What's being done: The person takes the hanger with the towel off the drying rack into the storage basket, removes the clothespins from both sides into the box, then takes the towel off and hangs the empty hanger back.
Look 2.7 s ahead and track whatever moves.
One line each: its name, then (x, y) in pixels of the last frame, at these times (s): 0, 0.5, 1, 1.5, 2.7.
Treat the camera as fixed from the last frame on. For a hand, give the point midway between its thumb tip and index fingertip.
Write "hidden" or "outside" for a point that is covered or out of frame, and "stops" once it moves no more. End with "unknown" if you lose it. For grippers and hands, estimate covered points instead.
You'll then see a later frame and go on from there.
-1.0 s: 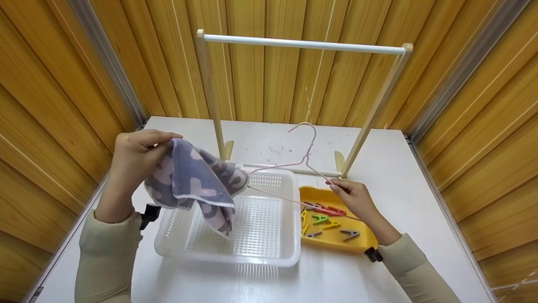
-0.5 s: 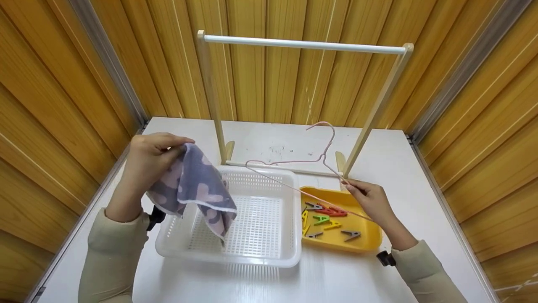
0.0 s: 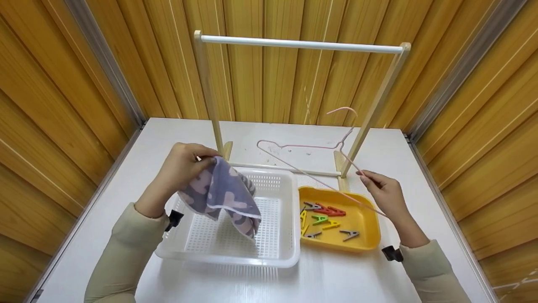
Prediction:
purple patterned towel: (222, 194) (227, 208) (244, 216) (250, 219) (250, 219)
pink wire hanger: (327, 161) (332, 146) (344, 123) (353, 113) hidden
left hand: (220, 160) (230, 180) (238, 195) (242, 219) unknown
right hand: (363, 177) (370, 167) (383, 147) (389, 138) unknown

